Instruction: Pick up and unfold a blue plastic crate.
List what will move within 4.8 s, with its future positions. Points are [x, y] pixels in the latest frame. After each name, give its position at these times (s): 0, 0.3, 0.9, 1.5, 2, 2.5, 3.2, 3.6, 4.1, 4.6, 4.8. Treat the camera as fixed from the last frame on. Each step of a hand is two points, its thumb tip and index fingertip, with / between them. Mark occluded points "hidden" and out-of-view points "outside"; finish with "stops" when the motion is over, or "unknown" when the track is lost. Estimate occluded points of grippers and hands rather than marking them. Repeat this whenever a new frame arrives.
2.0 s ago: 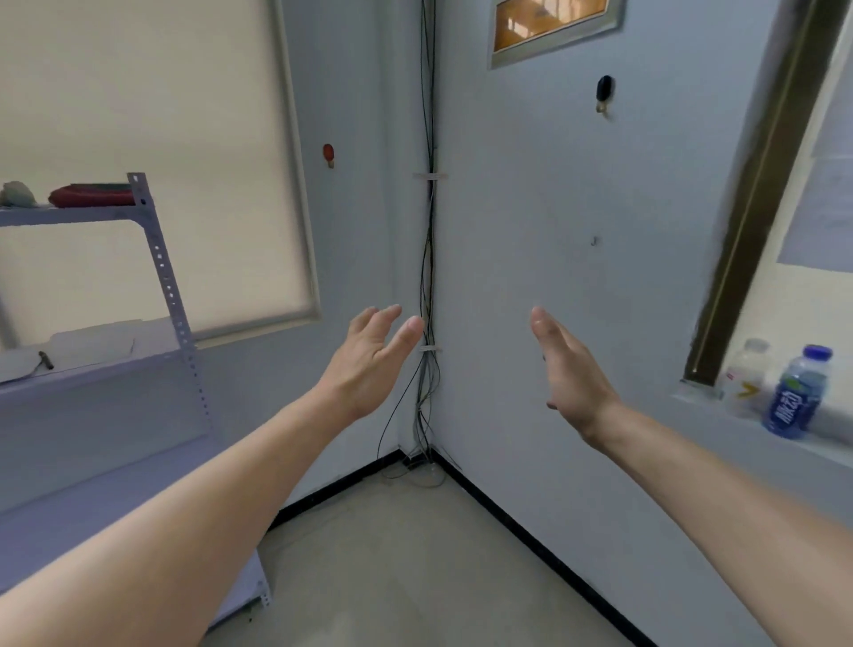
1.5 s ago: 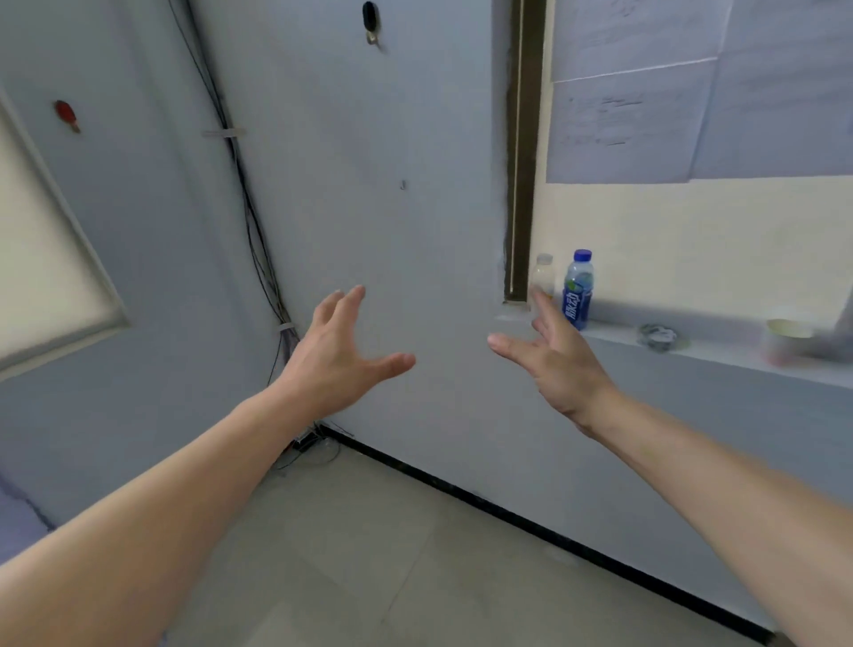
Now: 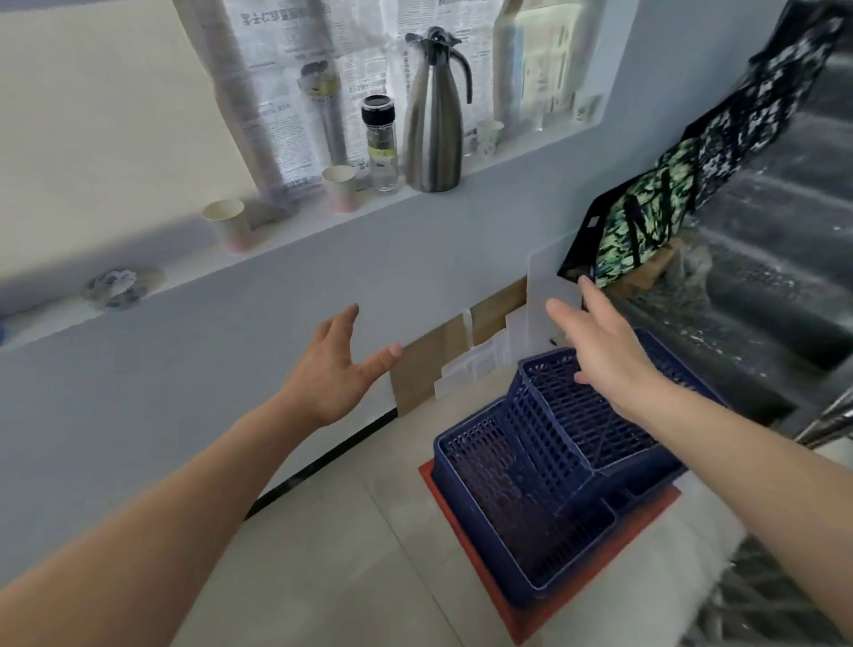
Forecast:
blue plastic crate with white marks on its rim: [606, 427] [606, 427] [606, 427] [606, 427] [612, 429] [588, 431] [535, 428] [554, 452] [544, 445] [534, 427] [537, 426]
left hand: [398, 339]/[353, 300] [476, 317]/[433, 284] [572, 304]/[529, 288] [569, 347]/[535, 345] [553, 384]/[523, 384] [522, 388]/[525, 390] [466, 426]/[482, 455] [481, 419]/[475, 453] [463, 378]/[460, 412] [457, 399]/[463, 418] [460, 405]/[450, 419]
right hand: [549, 292]/[580, 266] [638, 285]/[665, 267] [682, 279]/[696, 271] [664, 324]/[670, 321] [656, 350]/[673, 351] [651, 339]/[658, 362] [633, 364]/[626, 391] [620, 369]/[627, 389] [624, 339]/[615, 355] [629, 338]/[606, 354] [625, 329]/[608, 342]

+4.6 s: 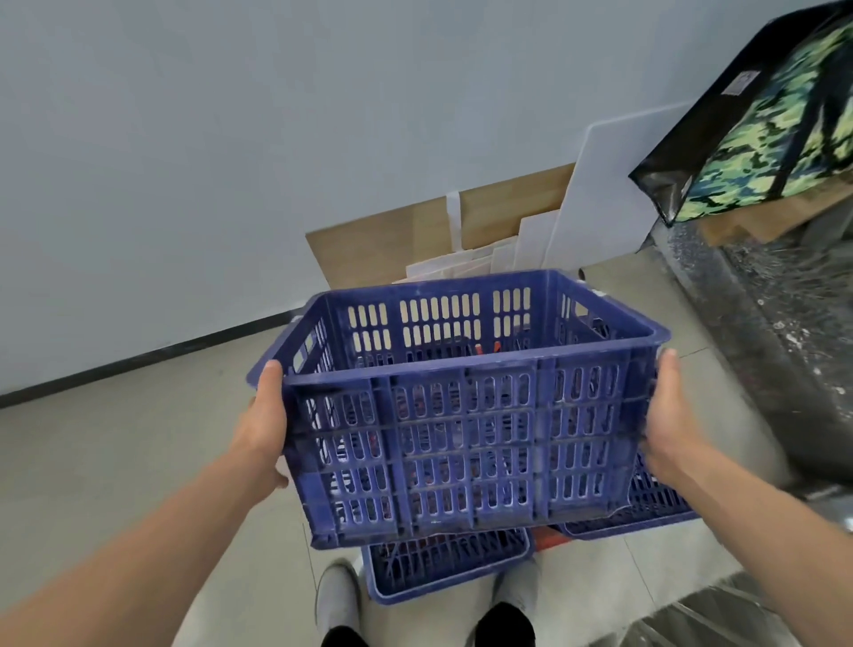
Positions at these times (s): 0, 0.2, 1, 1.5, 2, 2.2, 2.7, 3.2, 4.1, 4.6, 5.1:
blue plastic crate with white marks on its rim: [460, 407] [463, 409] [474, 438] [490, 438] [489, 457] [489, 456] [491, 466] [470, 499] [234, 509] outside hidden
left hand: [276, 364]/[298, 391] [283, 375]/[276, 385] [301, 456]/[304, 464] [339, 482]/[336, 478] [347, 517]/[349, 509] [357, 484]/[355, 471] [350, 445]/[344, 441] [333, 474]/[323, 471] outside unknown
right hand: [669, 352]/[609, 362] [672, 331]/[623, 342] [634, 413]/[644, 446] [645, 454]/[656, 485] [627, 470]/[660, 482] [619, 448]/[663, 436] [637, 428]/[653, 445] [599, 434]/[626, 428] [495, 319]/[511, 364] [6, 100]/[142, 251] unknown

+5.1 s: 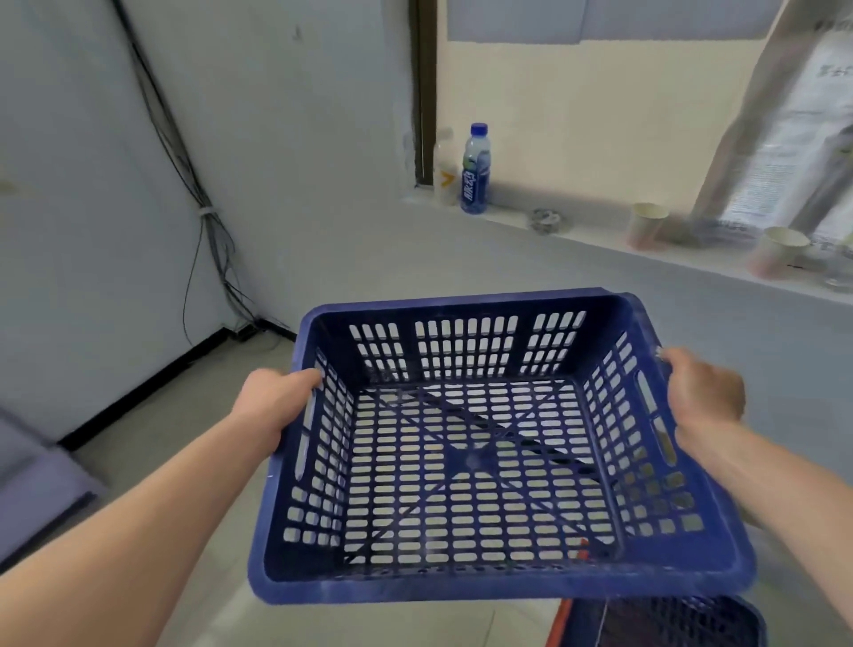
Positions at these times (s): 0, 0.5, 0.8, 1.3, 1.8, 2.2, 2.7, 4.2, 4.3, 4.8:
blue plastic crate with white marks on its rim: [484, 451] [285, 381] [227, 358] [180, 308] [150, 302] [122, 305] [129, 311] [179, 401] [180, 405] [181, 410]
left hand: [320, 382]/[308, 396] [111, 346]/[110, 362] [40, 339]/[40, 359] [7, 317]/[7, 331] outside/[0, 329] outside [15, 328]/[14, 337] [113, 420]/[114, 427] [114, 425]/[114, 431] [122, 428]/[118, 435]
right hand: [661, 352]/[662, 378] [418, 277]/[418, 296] [344, 250]/[344, 266] [271, 217]/[272, 232] [219, 216]/[216, 224] [193, 229]/[191, 235] [178, 245]/[182, 254] [207, 351]/[209, 355] [209, 355]/[210, 358] [209, 362]/[210, 366]

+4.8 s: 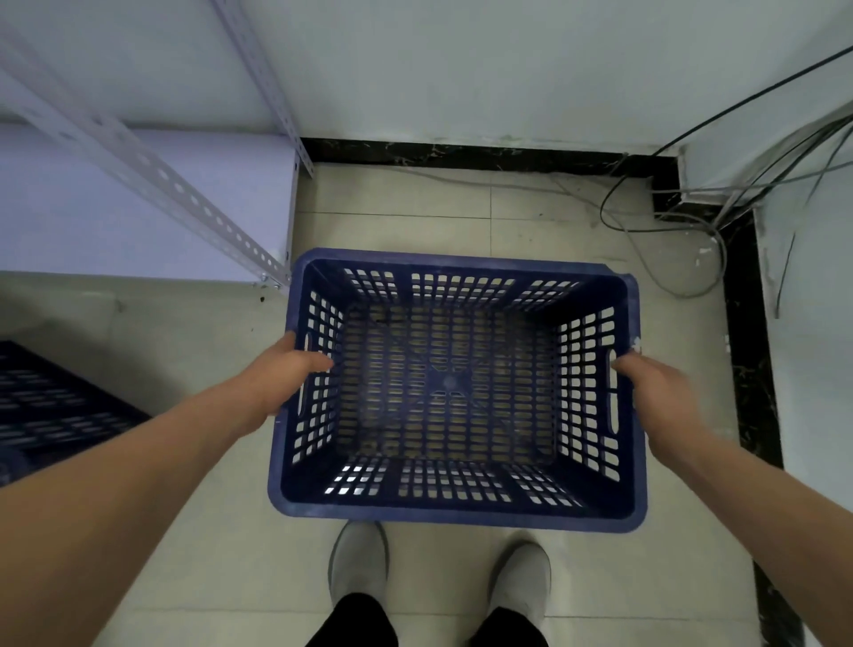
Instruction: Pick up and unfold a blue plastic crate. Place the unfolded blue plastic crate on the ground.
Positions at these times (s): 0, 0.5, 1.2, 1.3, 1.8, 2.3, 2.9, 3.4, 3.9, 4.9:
blue plastic crate with white marks on its rim: [457, 387] [464, 406] [464, 406] [464, 406] [464, 406] [464, 406] [464, 406] [464, 406] hidden hidden
left hand: [334, 365]/[327, 344] [309, 340]/[289, 287] unknown
right hand: [616, 364]/[602, 364] [617, 308]/[630, 283] unknown

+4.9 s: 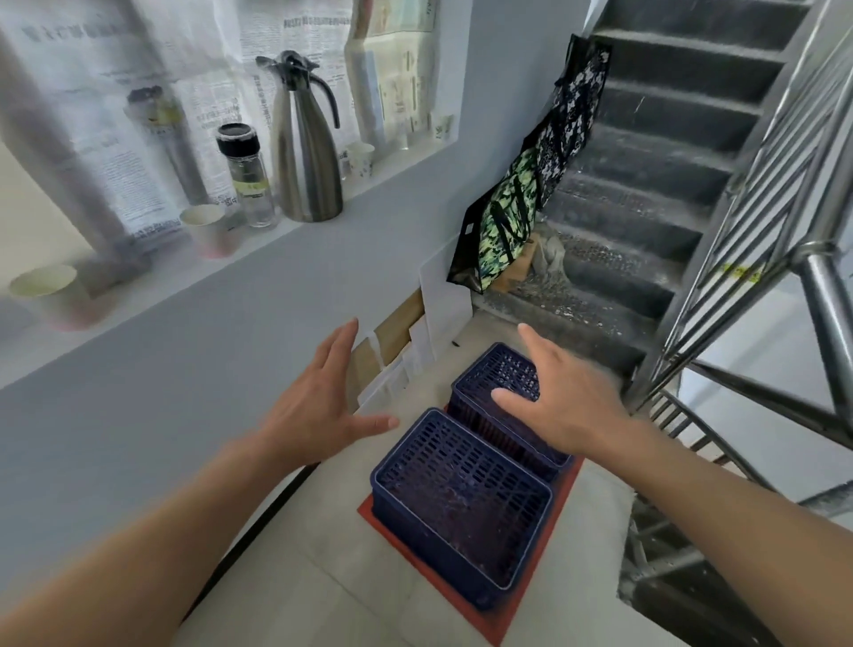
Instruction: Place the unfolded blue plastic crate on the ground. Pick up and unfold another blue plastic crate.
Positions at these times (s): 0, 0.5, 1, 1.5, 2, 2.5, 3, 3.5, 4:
blue plastic crate with red stickers on its rim: [460, 507] [460, 507] [460, 507] [460, 507] [456, 506] [453, 486] [435, 493] [426, 526] [420, 542]
left hand: [406, 421]/[357, 314] [480, 357]/[439, 289] [480, 368]/[448, 331] [448, 424]/[427, 402] [436, 438]/[413, 422] [408, 403]/[395, 426] [358, 435]/[356, 460] [359, 473]/[341, 500] [366, 468]/[342, 496]
right hand: [490, 385]/[522, 316] [535, 355]/[562, 311] [540, 386]/[560, 364] [531, 457]/[556, 462] [532, 484]/[555, 498] [547, 469]/[541, 495] [514, 510]/[519, 528] [489, 499]/[508, 532] [494, 501]/[507, 524]

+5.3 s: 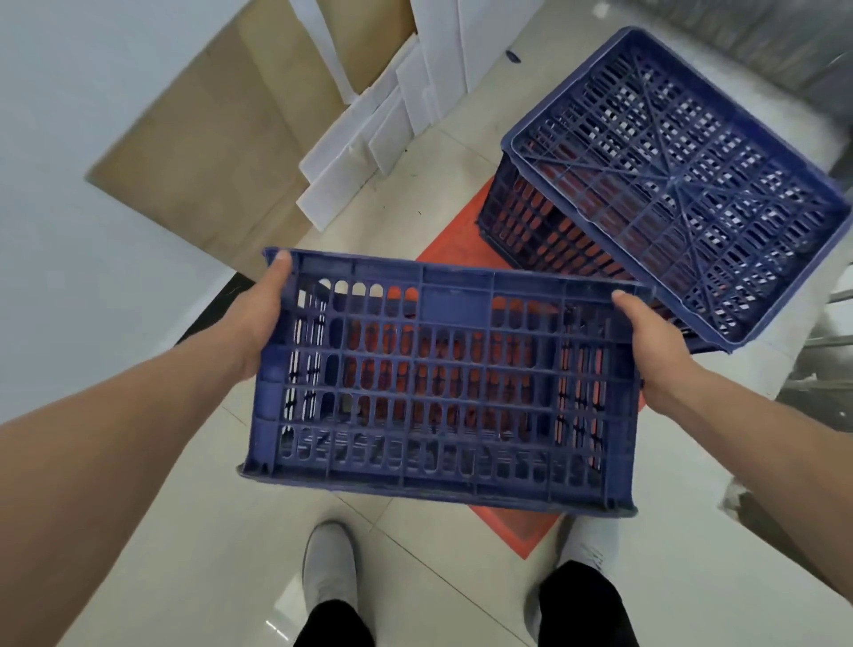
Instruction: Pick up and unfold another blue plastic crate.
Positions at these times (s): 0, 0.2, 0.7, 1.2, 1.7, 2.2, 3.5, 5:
blue plastic crate with red stickers on its rim: [446, 383] [442, 417] [427, 375] [425, 409] [424, 418] [439, 400] [719, 250] outside
left hand: [289, 253]/[315, 293] [219, 256]/[273, 300] [221, 421]/[239, 425] [271, 454]/[252, 463] [267, 452]/[249, 448] [289, 447]/[281, 438] [134, 139]/[110, 185] outside
right hand: [624, 284]/[624, 310] [680, 296]/[643, 331] [635, 381]/[610, 401] [577, 417]/[582, 428] [574, 415]/[580, 415] [587, 396]/[592, 405] outside outside

